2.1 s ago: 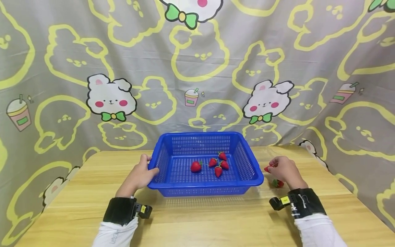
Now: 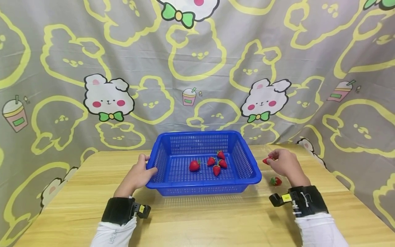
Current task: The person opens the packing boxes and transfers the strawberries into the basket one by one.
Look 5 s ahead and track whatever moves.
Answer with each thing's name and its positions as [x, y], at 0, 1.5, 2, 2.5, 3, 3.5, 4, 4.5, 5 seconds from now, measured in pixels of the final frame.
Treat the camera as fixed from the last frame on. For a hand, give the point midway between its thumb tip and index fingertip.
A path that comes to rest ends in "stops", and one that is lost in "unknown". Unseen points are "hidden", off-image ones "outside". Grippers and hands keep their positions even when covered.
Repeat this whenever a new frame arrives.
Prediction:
small red strawberry: [267, 161] [265, 157] [264, 156] [263, 155] [263, 154] [262, 154] [261, 154] [259, 154] [256, 154]
right hand: [270, 161] [268, 157] [268, 155] [267, 154] [266, 153] [265, 153] [264, 153] [261, 153] [259, 153]

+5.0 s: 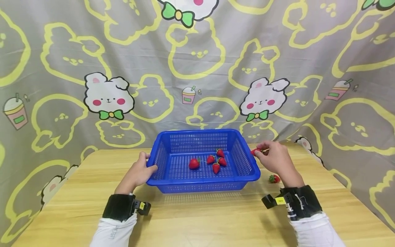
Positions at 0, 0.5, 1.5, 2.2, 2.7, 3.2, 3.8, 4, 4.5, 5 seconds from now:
small red strawberry: [255, 152] [252, 153] [245, 154] [234, 149] [230, 148] [225, 144] [219, 149] [218, 150] [218, 152] [218, 155]
right hand: [258, 151] [255, 152] [248, 152] [237, 148] [232, 146] [229, 143] [222, 147] [220, 149] stops

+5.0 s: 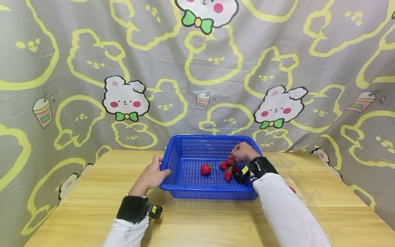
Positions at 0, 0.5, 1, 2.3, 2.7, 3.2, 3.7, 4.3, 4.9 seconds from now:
right hand: [234, 157] [231, 154] [230, 146] [250, 142] [265, 149] [280, 173] [286, 189] [287, 190] [286, 186]

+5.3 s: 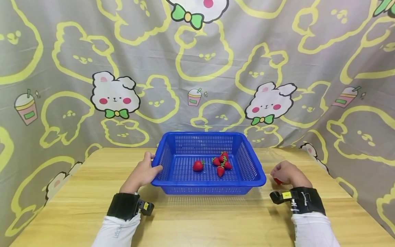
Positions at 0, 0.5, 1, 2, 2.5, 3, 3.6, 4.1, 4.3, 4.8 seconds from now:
small red strawberry: [278, 181] [278, 179] [277, 176] [273, 167] [271, 162] [264, 158] [251, 155] [249, 155] [247, 153] [238, 148]
right hand: [275, 178] [276, 176] [276, 172] [272, 161] [270, 155] [265, 152] [253, 149] [249, 149] [248, 147] [238, 143]

